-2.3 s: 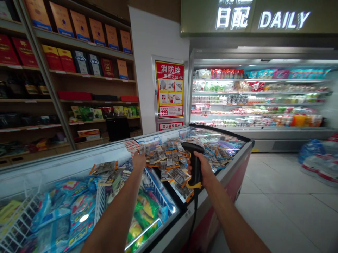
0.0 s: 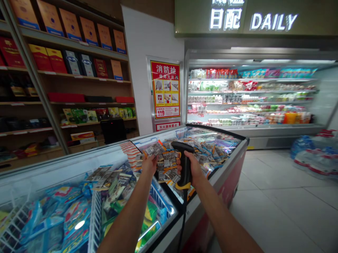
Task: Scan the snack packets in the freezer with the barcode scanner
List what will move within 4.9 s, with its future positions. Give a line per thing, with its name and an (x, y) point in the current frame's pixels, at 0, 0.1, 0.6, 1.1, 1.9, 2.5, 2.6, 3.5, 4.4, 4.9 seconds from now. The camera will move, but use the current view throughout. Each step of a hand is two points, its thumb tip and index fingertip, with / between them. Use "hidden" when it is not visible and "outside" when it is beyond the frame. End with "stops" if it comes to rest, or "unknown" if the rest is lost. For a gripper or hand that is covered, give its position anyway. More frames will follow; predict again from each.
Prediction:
black and yellow barcode scanner: (185, 163) (186, 162) (194, 158) (189, 157) (167, 167) (168, 169) (170, 169) (198, 160) (159, 166) (153, 174)
clear snack packet with dark contents: (100, 174) (100, 174) (100, 174) (100, 174) (108, 177) (139, 158) (147, 156) (157, 146) hidden hidden
clear snack packet with blue edge: hidden hidden hidden hidden (97, 174) (97, 174) (97, 174) (97, 174) (97, 172) (111, 158)
left hand: (152, 152)/(151, 150) (153, 153)/(152, 150) (156, 150)/(154, 148) (158, 153)/(154, 150) (112, 177)/(108, 177) (138, 157)/(136, 155) (145, 155)/(144, 153) (159, 144)/(156, 143) (101, 172)/(95, 171) (111, 158)/(107, 155)
right hand: (184, 152)/(180, 157) (185, 151)/(181, 156) (193, 148)/(190, 153) (187, 148)/(186, 153) (165, 156)/(164, 163) (165, 156)/(161, 162) (168, 156)/(164, 162) (197, 149)/(194, 155) (156, 156)/(154, 161) (149, 162)/(147, 170)

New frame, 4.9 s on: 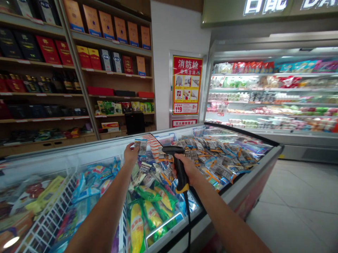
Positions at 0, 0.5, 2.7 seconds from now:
black and yellow barcode scanner: (179, 167) (193, 167) (194, 166)
clear snack packet with blue edge: (140, 146) (158, 143) hidden
left hand: (138, 147)/(134, 144) (154, 143)/(150, 138) (188, 181)/(191, 175)
right hand: (176, 155)/(174, 162) (189, 154)/(185, 160) (189, 158)/(187, 161)

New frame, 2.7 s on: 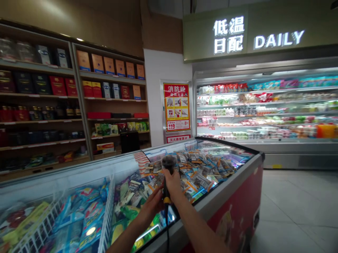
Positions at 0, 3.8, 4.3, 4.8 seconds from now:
black and yellow barcode scanner: (168, 176) hidden hidden (100, 190)
right hand: (164, 169)/(162, 172) (150, 173)/(153, 171) (162, 167)/(163, 173) unknown

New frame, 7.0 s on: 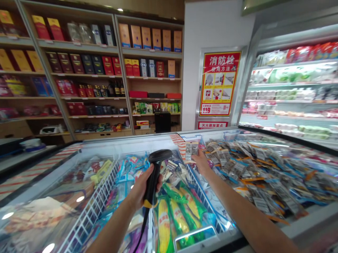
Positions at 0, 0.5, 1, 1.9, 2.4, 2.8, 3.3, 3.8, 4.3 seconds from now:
black and yellow barcode scanner: (154, 176) (158, 179) (157, 165) (164, 170) (146, 166) (132, 163) (138, 164) (160, 171) (157, 170)
clear snack packet with orange edge: hidden (194, 152) (195, 152) (199, 151) (187, 155) (178, 158) (155, 164) stops
clear snack packet with white label: hidden hidden hidden hidden hidden hidden hidden (226, 153) (226, 144)
left hand: (156, 166)/(163, 171) (157, 167)/(166, 172) (158, 158)/(165, 161) (168, 163)/(172, 167) (150, 156)/(153, 163) (136, 152)/(141, 156) (144, 154)/(147, 158) (165, 161)/(167, 165) (161, 160)/(164, 166)

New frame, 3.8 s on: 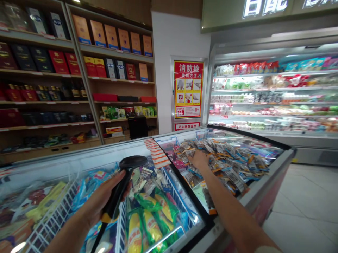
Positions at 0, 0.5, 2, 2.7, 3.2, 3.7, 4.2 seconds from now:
black and yellow barcode scanner: (122, 185) (117, 185) (109, 182) (52, 209) (88, 197) (127, 186) (127, 186)
clear snack packet with white label: (191, 153) (190, 144) (172, 159) (135, 171) (139, 173) hidden hidden
left hand: (127, 172)/(132, 175) (122, 172)/(127, 177) (117, 170)/(120, 177) (66, 191)/(68, 201) (99, 183)/(100, 191) (132, 174)/(134, 184) (132, 175)/(135, 181)
right hand: (189, 156)/(195, 153) (189, 146)/(194, 144) (174, 158)/(172, 154) (145, 165)/(142, 162) (172, 156)/(170, 151) (192, 168)/(193, 158) (190, 156)/(192, 152)

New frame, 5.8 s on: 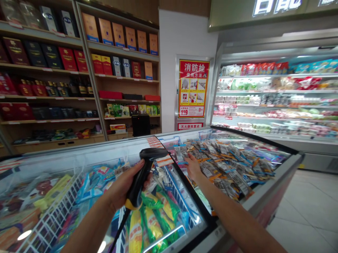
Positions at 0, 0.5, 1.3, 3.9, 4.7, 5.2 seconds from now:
black and yellow barcode scanner: (142, 175) (135, 185) (123, 186) (137, 184) (135, 189) (131, 189)
clear snack packet with blue edge: (181, 155) (182, 153) (177, 162) hidden hidden hidden
clear snack packet with yellow edge: hidden hidden hidden (198, 162) (185, 160) (184, 159)
left hand: (146, 164)/(151, 170) (139, 170)/(146, 175) (130, 172)/(134, 180) (144, 172)/(146, 181) (143, 178)/(144, 187) (138, 177)/(139, 188)
right hand: (185, 158)/(186, 153) (185, 159)/(186, 154) (182, 159)/(182, 156) (201, 166)/(198, 155) (189, 157)/(185, 151) (188, 157)/(184, 151)

